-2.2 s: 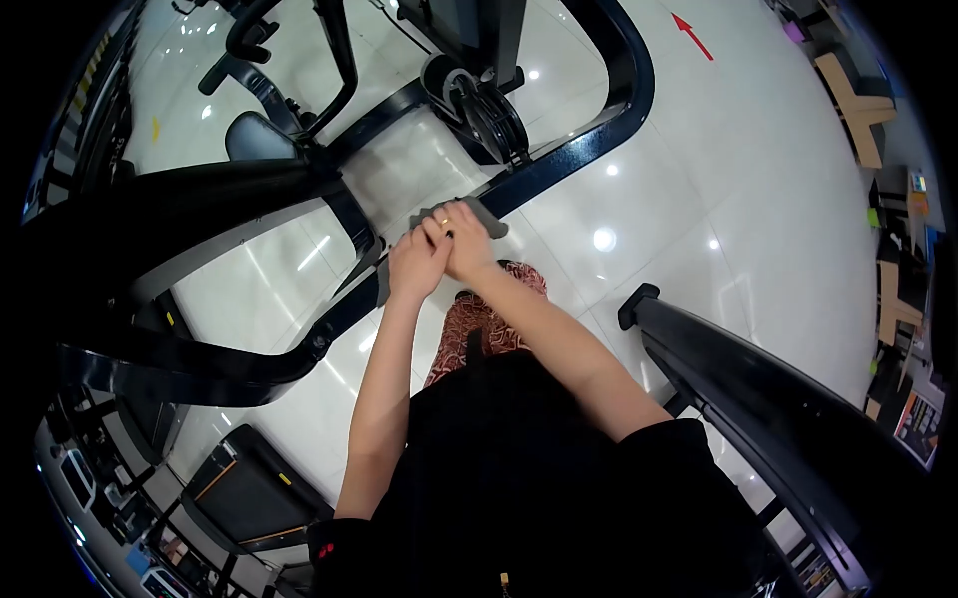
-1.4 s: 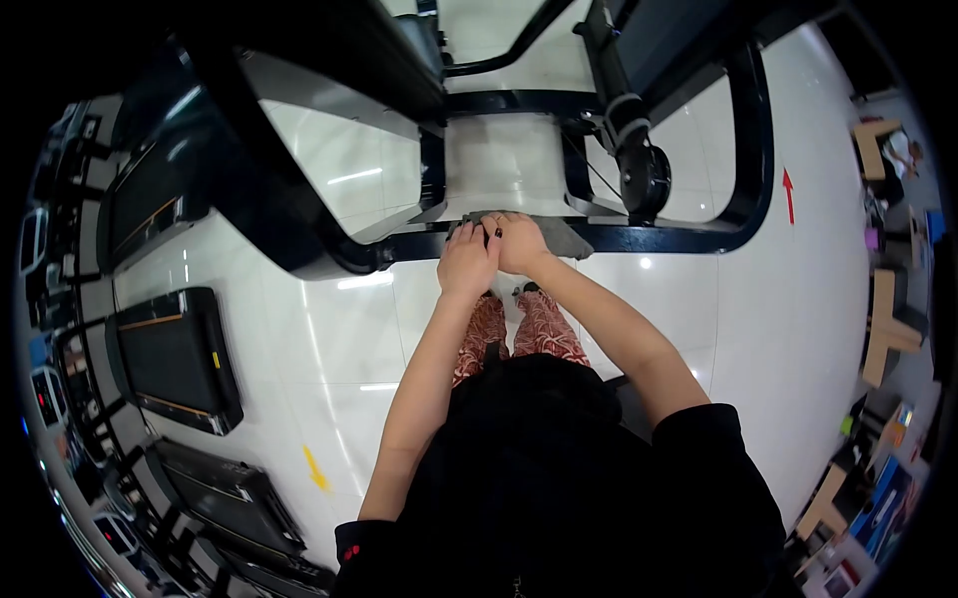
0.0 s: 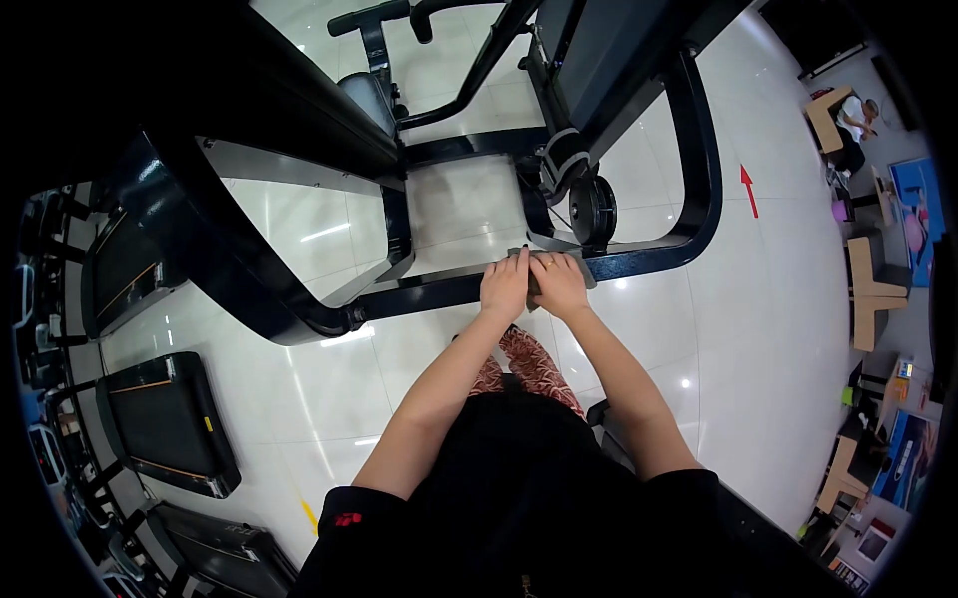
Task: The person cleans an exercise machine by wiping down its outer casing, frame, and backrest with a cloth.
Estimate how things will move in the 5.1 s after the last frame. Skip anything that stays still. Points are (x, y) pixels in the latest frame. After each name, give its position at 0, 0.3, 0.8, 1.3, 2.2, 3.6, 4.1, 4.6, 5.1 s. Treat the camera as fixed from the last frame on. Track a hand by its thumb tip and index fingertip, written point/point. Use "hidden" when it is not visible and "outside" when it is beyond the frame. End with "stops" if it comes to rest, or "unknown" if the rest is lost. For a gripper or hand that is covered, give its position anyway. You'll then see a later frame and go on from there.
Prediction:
gray cleaning cloth: (548, 271) (549, 271) (452, 287) (440, 288) (497, 279) (562, 262) (489, 279) (450, 287) (434, 290)
left hand: (519, 286)/(524, 250) (512, 283)/(512, 260) (413, 292)/(408, 281) (396, 292)/(389, 286) (458, 287)/(447, 277) (531, 270)/(527, 265) (452, 282)/(448, 275) (437, 303)/(431, 279) (434, 327)/(424, 289)
right hand: (538, 297)/(531, 259) (527, 295)/(520, 260) (431, 304)/(423, 276) (406, 307)/(398, 282) (471, 295)/(465, 269) (536, 290)/(536, 257) (464, 293)/(460, 269) (445, 326)/(442, 286) (438, 321)/(433, 284)

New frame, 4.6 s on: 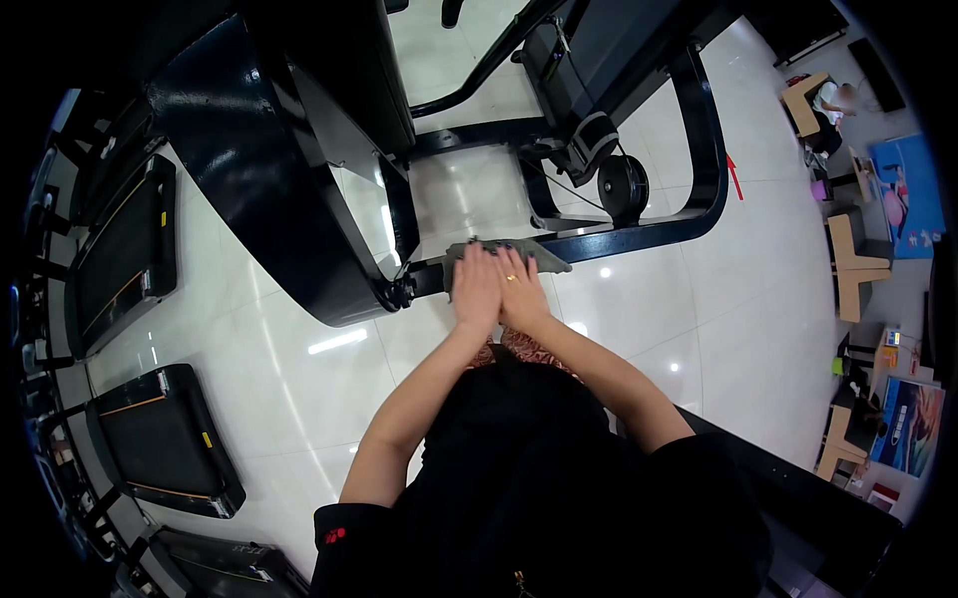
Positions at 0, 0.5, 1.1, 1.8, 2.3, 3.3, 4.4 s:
gray cleaning cloth: (501, 259) (483, 263) (453, 267) (445, 272) (446, 275) (416, 299) (428, 301)
left hand: (488, 276)/(480, 252) (484, 302)/(474, 262) (455, 316)/(436, 278) (456, 319)/(435, 287) (455, 329)/(432, 292) (439, 325)/(402, 314) (419, 305)/(431, 311)
right hand: (497, 299)/(494, 258) (487, 295)/(483, 256) (458, 305)/(441, 270) (450, 307)/(437, 280) (451, 303)/(436, 281) (411, 305)/(412, 289) (408, 300)/(416, 284)

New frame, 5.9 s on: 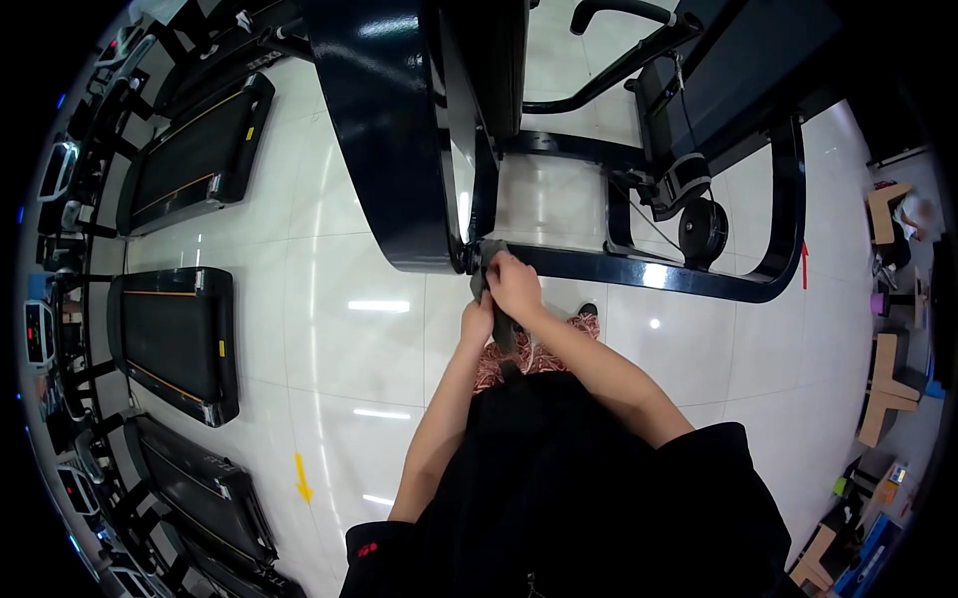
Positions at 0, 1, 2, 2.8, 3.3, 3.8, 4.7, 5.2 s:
gray cleaning cloth: (493, 287) (480, 279) (381, 105) outside (385, 70) (374, 127) (367, 58) (372, 123)
left hand: (488, 285)/(490, 302) (486, 281)/(481, 294) (372, 98)/(328, 96) outside (333, 52)/(301, 53) (353, 134)/(300, 133) (330, 23)/(301, 15) (335, 106)/(340, 98)
right hand: (491, 271)/(496, 266) (487, 262)/(482, 244) (386, 184)/(395, 113) (382, 53)/outside (396, 140)/(394, 82) (398, 190)/(394, 135) (381, 71)/(364, 20) (382, 135)/(356, 93)

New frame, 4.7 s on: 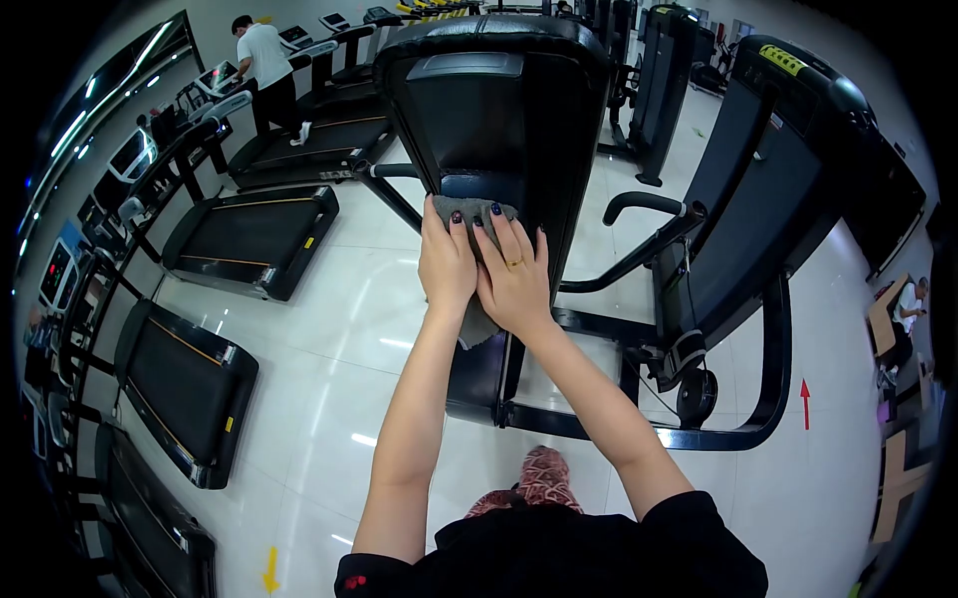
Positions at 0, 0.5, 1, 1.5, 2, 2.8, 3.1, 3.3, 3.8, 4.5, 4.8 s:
gray cleaning cloth: (474, 254) (464, 299) (476, 252) (468, 245) (465, 238) (481, 232) (486, 230) (478, 229) (473, 225) (459, 223) (479, 204)
left hand: (455, 218)/(431, 197) (439, 277)/(438, 269) (451, 207)/(432, 187) (434, 220)/(447, 233) (431, 208)/(442, 221) (506, 231)/(468, 200) (506, 234)/(476, 192) (494, 233)/(471, 187) (480, 230)/(460, 183) (470, 216)/(441, 169) (493, 216)/(447, 170)
right hand: (482, 266)/(480, 228) (471, 311)/(463, 278) (484, 262)/(484, 221) (455, 236)/(443, 208) (461, 224)/(447, 196) (509, 232)/(507, 200) (511, 233)/(506, 198) (499, 230)/(497, 195) (486, 223)/(485, 196) (460, 224)/(470, 190) (475, 231)/(505, 184)

